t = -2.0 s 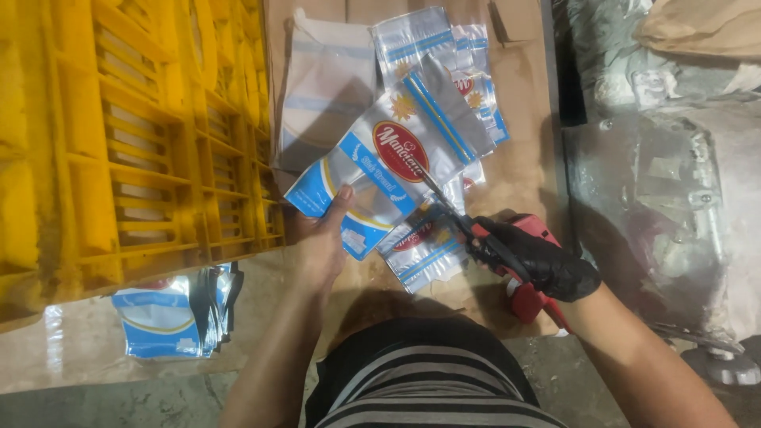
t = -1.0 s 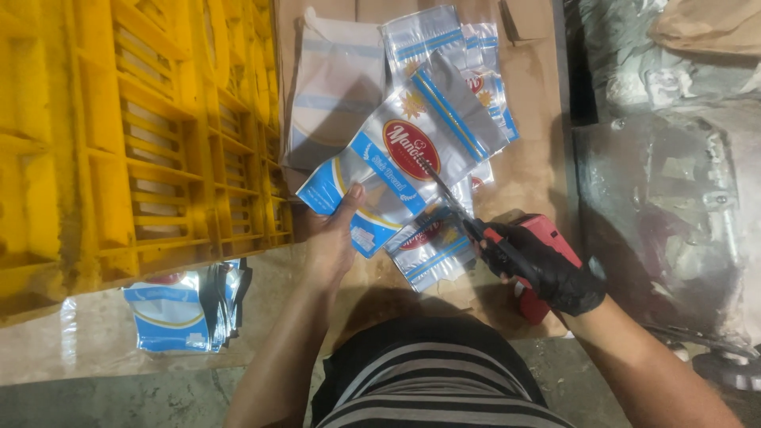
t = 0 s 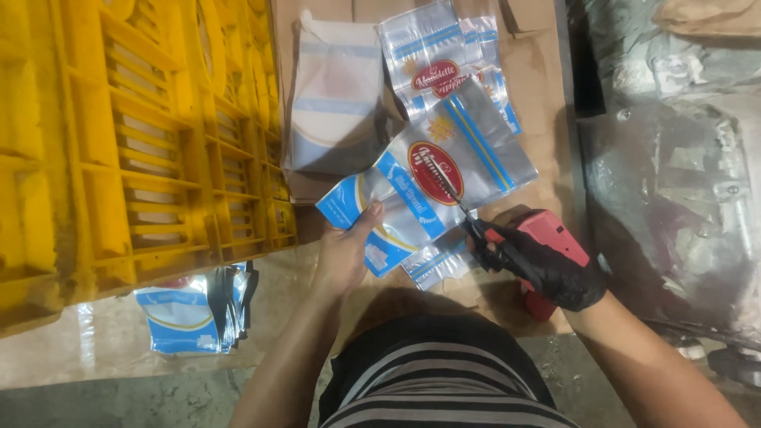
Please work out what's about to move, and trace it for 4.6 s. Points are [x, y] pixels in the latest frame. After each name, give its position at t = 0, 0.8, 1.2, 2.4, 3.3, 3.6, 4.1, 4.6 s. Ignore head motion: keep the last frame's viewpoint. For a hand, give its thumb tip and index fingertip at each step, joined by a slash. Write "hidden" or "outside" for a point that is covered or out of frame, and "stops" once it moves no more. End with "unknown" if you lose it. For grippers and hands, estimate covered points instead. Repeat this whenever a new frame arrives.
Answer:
red and black scissors: [473, 222] [475, 223] [477, 225] [518, 142] [496, 157] [496, 155] [511, 158] [511, 158]
bunch of blue and silver pouches: [390, 207] [400, 222] [404, 224] [309, 315] [98, 343] [89, 346] [115, 339] [115, 339]
bunch of silver pouch tops: hidden hidden hidden [439, 180] [439, 180] [439, 180] [428, 174] [423, 181]
left hand: [375, 209]/[375, 198] [388, 219]/[389, 209] [391, 223]/[392, 212] [299, 314]/[305, 305] [167, 287]/[120, 279] [146, 292]/[91, 300] [371, 254]/[335, 216] [405, 239]/[405, 211]
right hand: [486, 237]/[473, 248] [487, 246]/[484, 254] [486, 239]/[486, 252] [516, 173]/[522, 154] [502, 175]/[524, 173] [501, 178]/[522, 174] [436, 211]/[444, 180] [440, 217]/[446, 188]

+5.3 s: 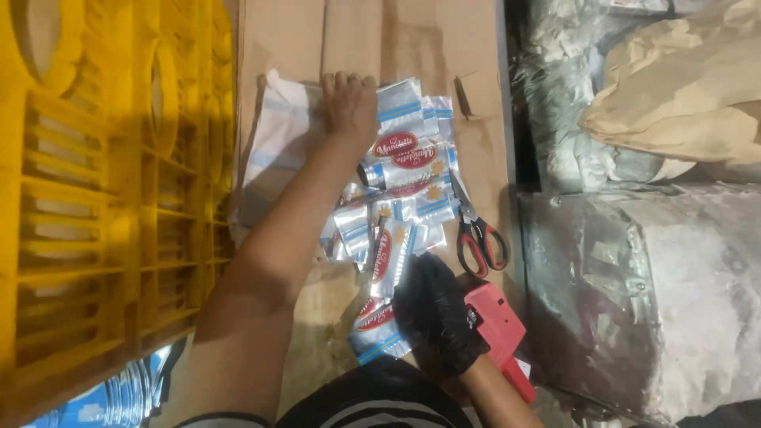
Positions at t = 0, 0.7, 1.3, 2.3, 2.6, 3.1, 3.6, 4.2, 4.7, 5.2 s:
bunch of blue and silver pouches: [398, 125] [411, 133] [385, 284] [397, 318] [408, 302] [417, 316] [388, 350] [373, 362] [379, 406] [387, 405]
blue and silver pouch: hidden hidden hidden hidden [315, 301] [259, 388] stops
left hand: [373, 117]/[369, 83] [390, 108]/[391, 92] [366, 277]/[366, 264] [332, 300]/[361, 299] [308, 274]/[323, 273] [378, 362]/[346, 296] [331, 369]/[332, 359] [326, 360]/[322, 351] [333, 422]/[340, 367] [336, 407]/[332, 384]
right hand: [429, 263]/[417, 263] [435, 163]/[477, 111] [407, 286]/[405, 258] [418, 313]/[415, 281] [432, 306]/[435, 279] [461, 306]/[457, 275] [446, 367]/[452, 341] [437, 369]/[440, 342] [445, 404]/[444, 356] [455, 394]/[452, 359]

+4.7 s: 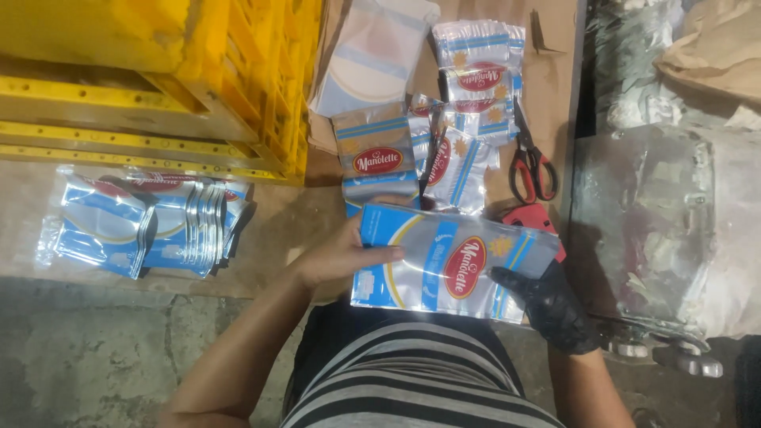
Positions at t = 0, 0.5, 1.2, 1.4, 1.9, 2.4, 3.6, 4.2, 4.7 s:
red and black scissors: [529, 156] [529, 156] [529, 156] [529, 156] [529, 156] [529, 156] [532, 153] [486, 186] [487, 189]
bunch of blue and silver pouches: [438, 262] [442, 266] [442, 262] [441, 259] [446, 260] [447, 261] [371, 137] [387, 111] [407, 132]
left hand: [404, 255]/[413, 215] [404, 248]/[405, 226] [406, 257]/[414, 251] [409, 256]/[422, 214] [412, 252]/[420, 226] [414, 247]/[421, 248] [347, 147]/[340, 133] [355, 124]/[348, 116] [382, 140]/[381, 133]
right hand: [495, 272]/[497, 238] [502, 271]/[500, 248] [498, 271]/[498, 244] [496, 271]/[496, 245] [500, 274]/[504, 244] [501, 274]/[502, 244] [530, 171]/[546, 178] [509, 213]/[492, 211] [490, 223]/[486, 214]

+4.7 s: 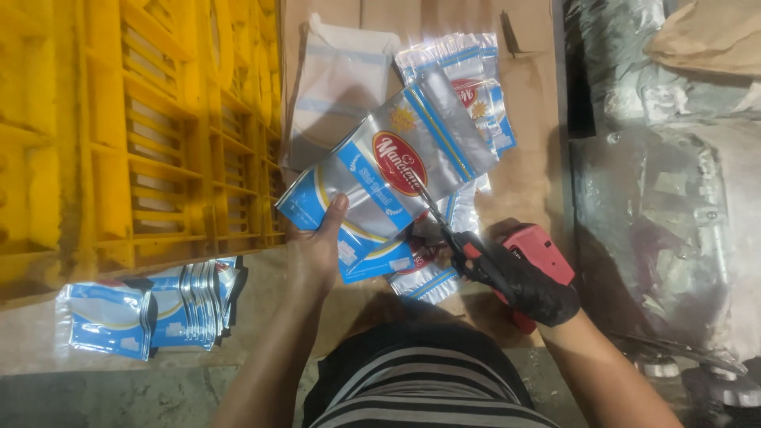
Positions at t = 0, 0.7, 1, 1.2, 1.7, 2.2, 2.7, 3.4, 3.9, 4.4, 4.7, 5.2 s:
red and black scissors: [452, 238] [453, 242] [452, 236] [455, 240] [454, 240] [456, 241] [453, 236] [438, 231] [518, 141] [478, 153] [505, 158] [505, 158]
bunch of blue and silver pouches: [366, 184] [365, 183] [376, 190] [379, 191] [384, 202] [386, 212] [391, 220] [380, 243] [272, 325] [100, 311] stops
left hand: [341, 199]/[340, 189] [338, 200]/[335, 188] [351, 205]/[351, 197] [351, 207]/[351, 199] [359, 214]/[361, 207] [364, 220]/[368, 218] [368, 226]/[372, 227] [363, 243]/[369, 240] [257, 329]/[251, 317] [115, 311]/[50, 349] [183, 297]/[149, 300] [228, 288]/[182, 297]
right hand: [465, 266]/[464, 251] [467, 265]/[459, 268] [469, 261]/[449, 253] [471, 258]/[453, 258] [470, 256]/[452, 262] [473, 256]/[460, 275] [469, 251]/[453, 248] [452, 242]/[438, 259] [512, 173]/[523, 159] [469, 192]/[487, 176] [435, 240]/[441, 206] [414, 246]/[418, 211]

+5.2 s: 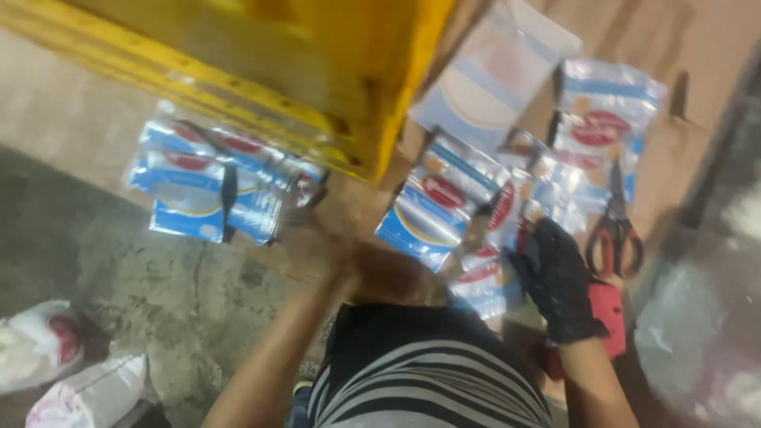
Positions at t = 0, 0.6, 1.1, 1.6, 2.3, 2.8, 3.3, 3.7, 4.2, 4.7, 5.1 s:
bunch of blue and silver pouches: [190, 196] [152, 148] [178, 162] stops
blue and silver pouch: [438, 202] [438, 202] [438, 202] [449, 216] [648, 211] [652, 125] outside [713, 182] [715, 116] hidden hidden
stack of blue and silver pouches: [604, 119] [604, 119] [604, 119] [604, 119] [604, 119] [624, 67] [616, 93] [608, 101] [662, 106] outside outside
bunch of silver pouch tops: hidden hidden hidden hidden [516, 207] [516, 207] [516, 207] [516, 207] [516, 207] [516, 207] [528, 216]
bunch of silver pouch tops: [549, 204] [549, 204] [549, 204] [549, 204] [549, 204] [549, 204] [549, 204] [549, 204] [549, 204] [549, 204] [560, 238]
left hand: [322, 198]/[281, 183] [211, 153]/[156, 133] [360, 236]/[355, 212] [429, 219]/[430, 198] [619, 100]/[589, 53] [630, 76]/[627, 64] [608, 86]/[631, 34] [602, 72]/[630, 23] [664, 50]/[707, 21] outside [541, 305]/[597, 263]
right hand: [511, 253]/[537, 224] [504, 255]/[523, 224] [519, 248]/[543, 221] [543, 261]/[556, 239] [686, 221]/[676, 221] [696, 117]/[708, 112] outside [738, 141]/[729, 141] [711, 104]/[710, 92] outside [749, 229]/[725, 209]

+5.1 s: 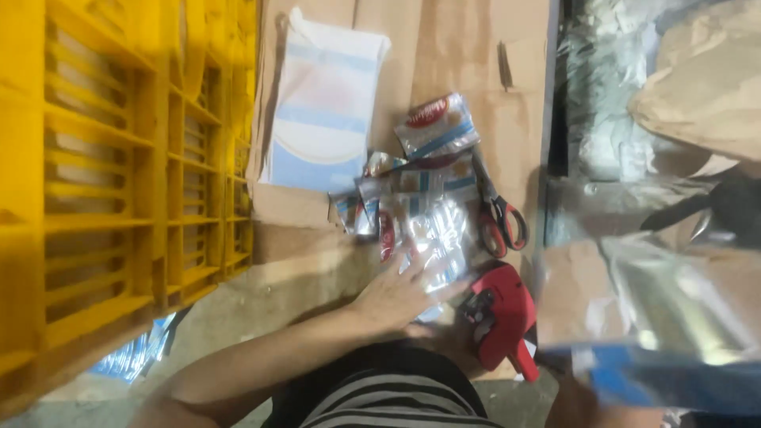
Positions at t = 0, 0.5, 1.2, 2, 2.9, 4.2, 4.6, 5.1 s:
stack of blue and silver pouches: [666, 321] [577, 323] [331, 283] [337, 285] [348, 286] [352, 289] [352, 290] [373, 266]
bunch of silver pouch tops: [404, 232] [400, 177] [397, 185] stops
bunch of silver pouch tops: [438, 244] [427, 184] [421, 189] stops
left hand: [437, 328]/[466, 269] [425, 277]/[434, 232] [252, 303]/[249, 284] [267, 307]/[274, 299] [266, 336]/[248, 314] [297, 324]/[282, 300] [320, 313]/[297, 325] [306, 309]/[251, 281]
right hand: [569, 191]/[547, 177] [524, 269]/[511, 264] [353, 279]/[355, 265] [363, 276]/[360, 271] [402, 264]/[396, 255] [393, 267]/[383, 258] [387, 272]/[377, 262] [436, 257]/[428, 243]

